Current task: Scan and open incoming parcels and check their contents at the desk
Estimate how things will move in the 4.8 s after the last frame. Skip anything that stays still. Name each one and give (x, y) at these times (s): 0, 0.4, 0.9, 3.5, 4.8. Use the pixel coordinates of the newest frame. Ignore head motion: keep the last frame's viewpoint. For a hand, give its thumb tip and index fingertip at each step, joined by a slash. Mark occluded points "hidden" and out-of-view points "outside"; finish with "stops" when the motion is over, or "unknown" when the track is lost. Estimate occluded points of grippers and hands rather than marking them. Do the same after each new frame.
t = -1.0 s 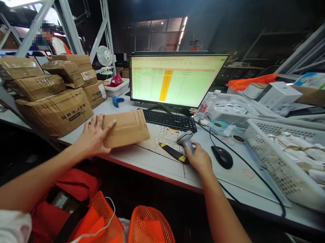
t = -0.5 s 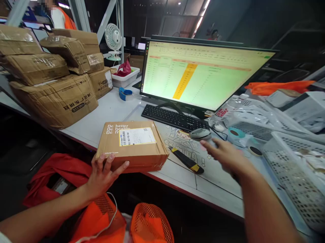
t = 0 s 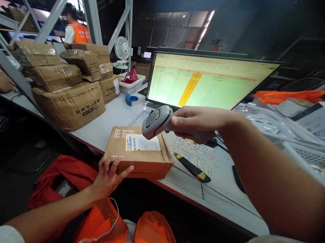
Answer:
brown Sbeauty cardboard parcel: (138, 152) (139, 144) hidden (126, 127) (150, 140)
grey barcode scanner: (161, 122) (200, 135) (219, 163) (217, 171) (217, 171)
yellow and black utility knife: (193, 168) (193, 168) (193, 168) (183, 165) (185, 176)
left hand: (121, 173)/(132, 169) (116, 154)/(130, 129) unknown
right hand: (169, 120)/(168, 131) (196, 138)/(201, 149) (217, 156)/(224, 155) (178, 144)/(173, 143) (181, 156)/(175, 155)

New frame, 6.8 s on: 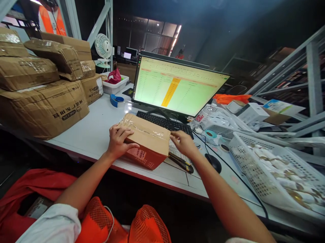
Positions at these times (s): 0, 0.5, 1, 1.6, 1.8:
left hand: (139, 143)/(133, 132) (139, 143)/(133, 133) (149, 148)/(142, 132) (148, 149)/(141, 134) (151, 142)/(140, 133)
right hand: (170, 137)/(168, 135) (138, 129)/(136, 117) (142, 127)/(137, 121) (151, 110)/(153, 112) (150, 113)/(152, 120)

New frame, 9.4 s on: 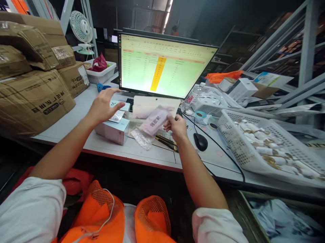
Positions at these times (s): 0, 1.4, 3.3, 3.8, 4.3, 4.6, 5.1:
light blue and pink product box: (120, 108) (120, 108) (120, 108) (120, 108) (120, 108) (121, 113) (115, 139)
long flat white packet: (155, 107) (145, 118) stops
flat printed sachets: (154, 122) (158, 132) stops
left hand: (125, 105)/(121, 94) (101, 116)/(91, 105) unknown
right hand: (165, 114)/(168, 119) (178, 139)/(185, 136) stops

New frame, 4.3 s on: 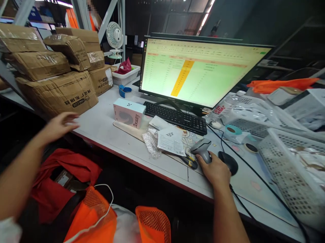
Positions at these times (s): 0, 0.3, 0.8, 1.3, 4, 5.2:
grey barcode scanner: (203, 150) (203, 150) (204, 151) (203, 151) (212, 160) (212, 160)
light blue and pink product box: (129, 113) (134, 114) (124, 142) (126, 140) hidden hidden
right hand: (198, 154)/(208, 152) (199, 154)/(208, 152) (197, 155)/(209, 153) (197, 155)/(208, 153) (228, 160)/(231, 154) (228, 162)/(227, 154)

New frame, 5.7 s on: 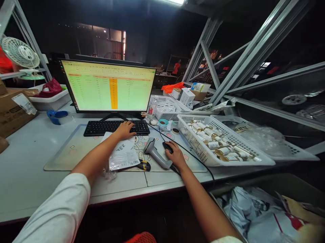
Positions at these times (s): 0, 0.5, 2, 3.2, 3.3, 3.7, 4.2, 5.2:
long flat white packet: (108, 138) (108, 138) (108, 138) (124, 143) (124, 143) (115, 137) (71, 136) (77, 135)
flat printed sachets: (123, 156) (123, 156) (56, 158) (47, 162) stops
left hand: (135, 133)/(135, 126) (144, 138)/(142, 129) (49, 154)/(42, 163) (108, 151)/(111, 140) (108, 150)/(112, 142) (101, 137)/(101, 140) (54, 135)/(52, 140) (76, 134)/(75, 134)

